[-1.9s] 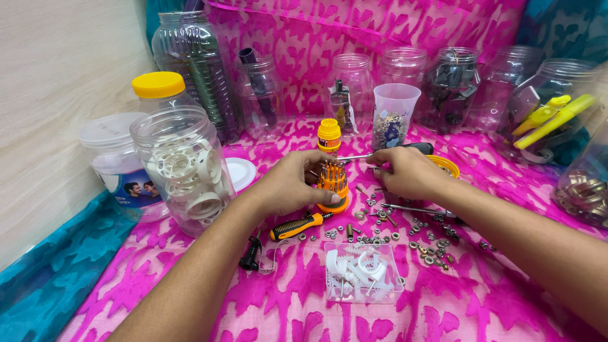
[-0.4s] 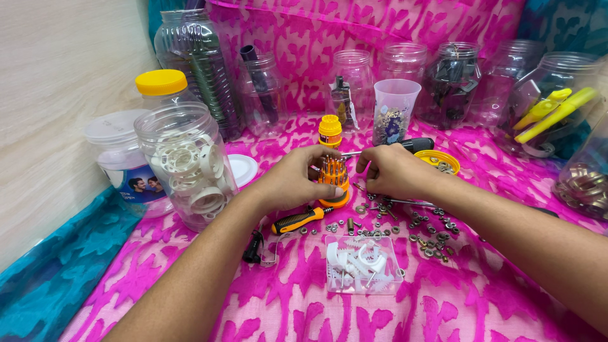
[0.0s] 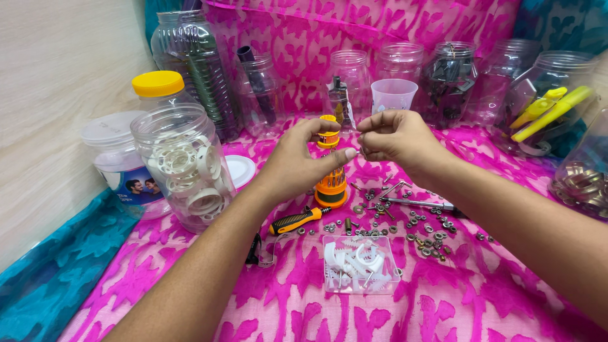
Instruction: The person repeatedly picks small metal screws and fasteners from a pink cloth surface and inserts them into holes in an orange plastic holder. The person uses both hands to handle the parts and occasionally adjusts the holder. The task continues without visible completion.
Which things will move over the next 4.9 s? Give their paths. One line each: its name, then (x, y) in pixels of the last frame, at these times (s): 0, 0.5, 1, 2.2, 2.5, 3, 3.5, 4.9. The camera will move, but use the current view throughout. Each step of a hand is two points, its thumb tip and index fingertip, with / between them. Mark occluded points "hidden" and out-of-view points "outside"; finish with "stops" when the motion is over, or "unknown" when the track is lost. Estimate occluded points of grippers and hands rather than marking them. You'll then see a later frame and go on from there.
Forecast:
small metal screwdriver bit: (359, 139) (348, 140) (346, 143) (345, 154) (345, 154) (341, 156) (339, 154) (341, 168)
left hand: (353, 155)/(335, 125) (349, 150)/(343, 138) (332, 136)/(325, 134) (319, 175)/(318, 167) (320, 175)/(321, 168) (321, 179)/(323, 172) (322, 185)/(315, 178) (339, 195)/(327, 152)
right hand: (363, 138)/(361, 131) (355, 135)/(352, 130) (356, 137)/(351, 135) (359, 147)/(354, 144) (359, 149)/(354, 145) (355, 155)/(353, 147) (352, 151)/(351, 144) (349, 168)/(347, 162)

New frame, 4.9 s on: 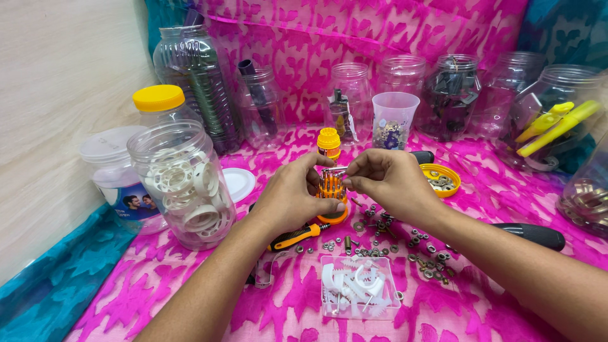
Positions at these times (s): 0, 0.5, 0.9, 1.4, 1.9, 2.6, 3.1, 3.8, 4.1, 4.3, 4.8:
small metal screwdriver bit: hidden hidden hidden hidden (355, 183) (350, 184) (348, 182) (342, 185) (344, 188) hidden hidden
right hand: (351, 181)/(349, 175) (352, 185)/(345, 179) (367, 175)/(356, 168) (362, 199)/(356, 183) (365, 188)/(354, 172) (358, 184)/(352, 166) (358, 177)/(348, 161) (350, 184)/(344, 170) (350, 187)/(347, 174) (366, 182)/(358, 176) (385, 201)/(378, 191)

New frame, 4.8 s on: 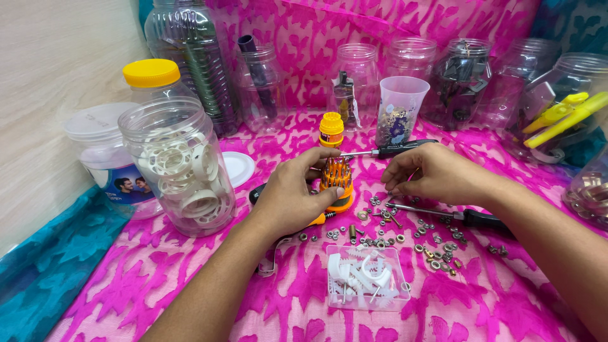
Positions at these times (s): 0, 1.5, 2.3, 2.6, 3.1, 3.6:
small metal screwdriver bit: hidden (385, 194) (354, 181) (350, 182) stops
right hand: (391, 194)/(383, 183) (402, 202)/(396, 198) (366, 178)/(357, 170) (360, 185)/(351, 174) (353, 184)/(348, 175) (361, 185)/(360, 175)

